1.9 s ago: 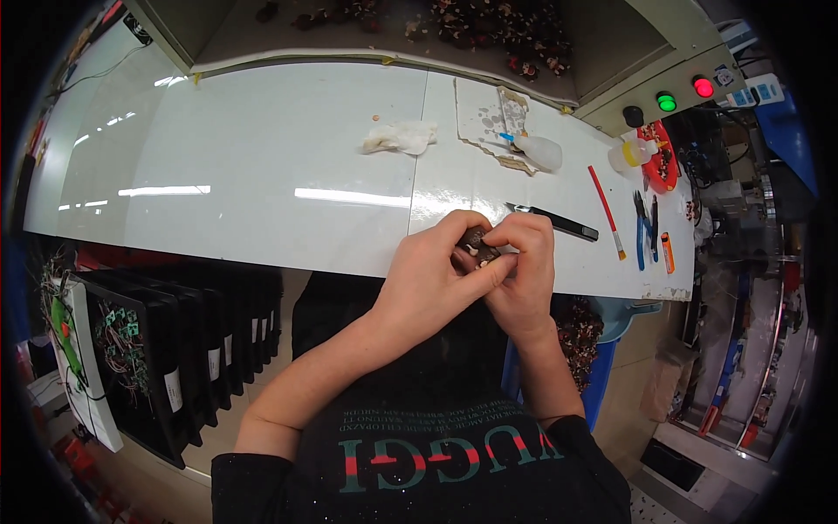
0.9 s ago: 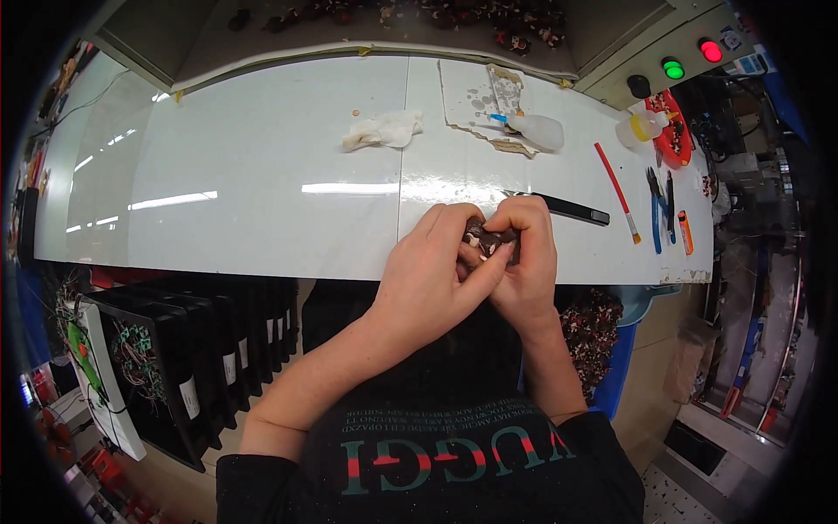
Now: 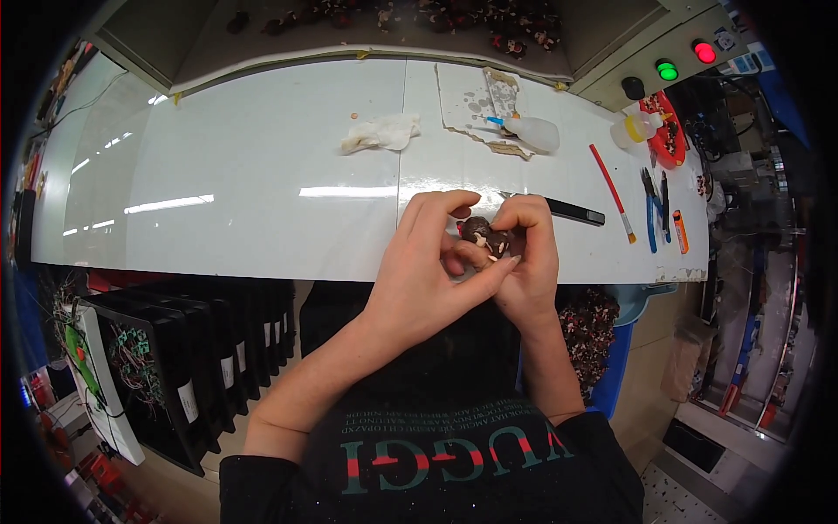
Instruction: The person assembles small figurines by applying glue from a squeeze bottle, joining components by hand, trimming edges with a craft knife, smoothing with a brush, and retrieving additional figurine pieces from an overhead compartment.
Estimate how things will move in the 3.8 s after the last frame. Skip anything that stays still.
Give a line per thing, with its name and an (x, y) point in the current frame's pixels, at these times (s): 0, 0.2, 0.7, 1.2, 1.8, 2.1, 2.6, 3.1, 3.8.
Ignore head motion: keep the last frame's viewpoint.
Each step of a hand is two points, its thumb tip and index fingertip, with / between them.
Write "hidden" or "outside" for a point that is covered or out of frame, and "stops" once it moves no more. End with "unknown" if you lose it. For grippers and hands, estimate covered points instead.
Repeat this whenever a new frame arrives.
left hand: (504, 267)/(469, 201) (498, 272)/(468, 208) (496, 271)/(472, 215) (450, 244)/(471, 222) (498, 264)/(487, 206) (496, 258)/(494, 204) (498, 252)/(504, 201) (496, 243)/(501, 198) (496, 239)/(504, 195)
right hand: (454, 253)/(495, 223) (456, 252)/(497, 222) (451, 252)/(494, 222) (455, 260)/(500, 232) (467, 250)/(496, 225) (478, 248)/(501, 220) (487, 247)/(509, 223) (487, 240)/(509, 218) (489, 235)/(508, 212)

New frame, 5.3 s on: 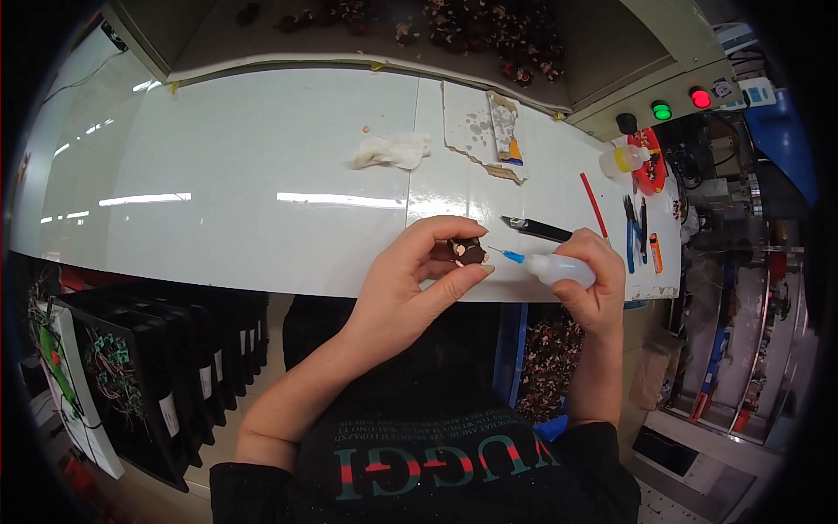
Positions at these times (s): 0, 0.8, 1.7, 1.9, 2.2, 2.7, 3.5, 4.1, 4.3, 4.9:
small dark brown figurine: (469, 252) (459, 253) (487, 255) (485, 254) (492, 255) (511, 252) (522, 257) (623, 281) (657, 278) (659, 275)
translucent glue bottle with blue nozzle: (558, 270) (551, 269) (537, 169) (537, 169) (537, 169) (537, 169) (537, 169) (537, 169) (537, 169) hidden
left hand: (478, 273)/(479, 230) (470, 274)/(471, 233) (495, 274)/(492, 239) (491, 273)/(491, 242) (497, 269)/(493, 242) (516, 263)/(511, 242) (524, 270)/(518, 239) (613, 286)/(616, 245) (654, 251)/(657, 215) (677, 198)/(671, 169)
right hand: (542, 292)/(556, 260) (526, 289)/(544, 259) (476, 275)/(509, 236) (469, 270)/(505, 239) (474, 265)/(514, 240) (496, 261)/(532, 240) (513, 267)/(548, 254) (611, 286)/(641, 282) (643, 275)/(668, 284) (649, 271)/(669, 277)

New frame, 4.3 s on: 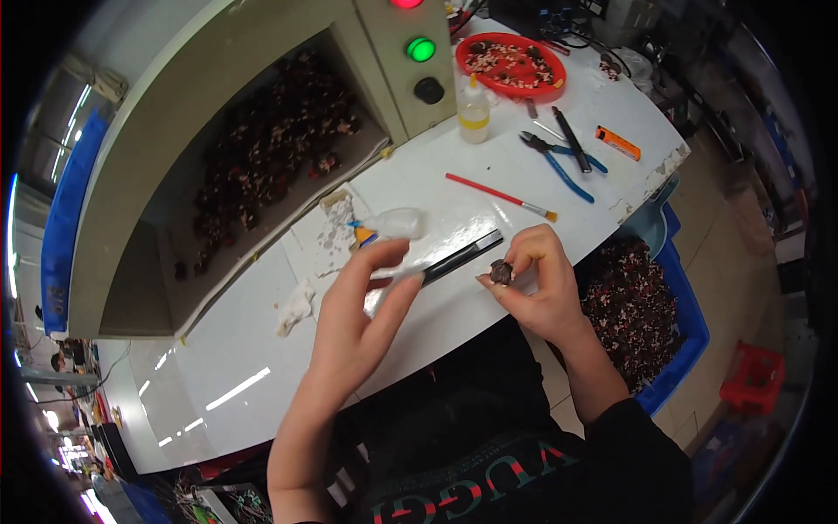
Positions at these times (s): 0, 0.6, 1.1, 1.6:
small dark brown figurine: (501, 272) (527, 251) stops
squeeze bottle with yellow nozzle and band: (474, 114) (471, 111) (436, 248) (429, 242)
left hand: (415, 288)/(399, 241) (507, 121)/(478, 98) (463, 257)/(487, 213) (442, 252)/(482, 210)
right hand: (485, 282)/(518, 269) (511, 257)/(543, 240) stops

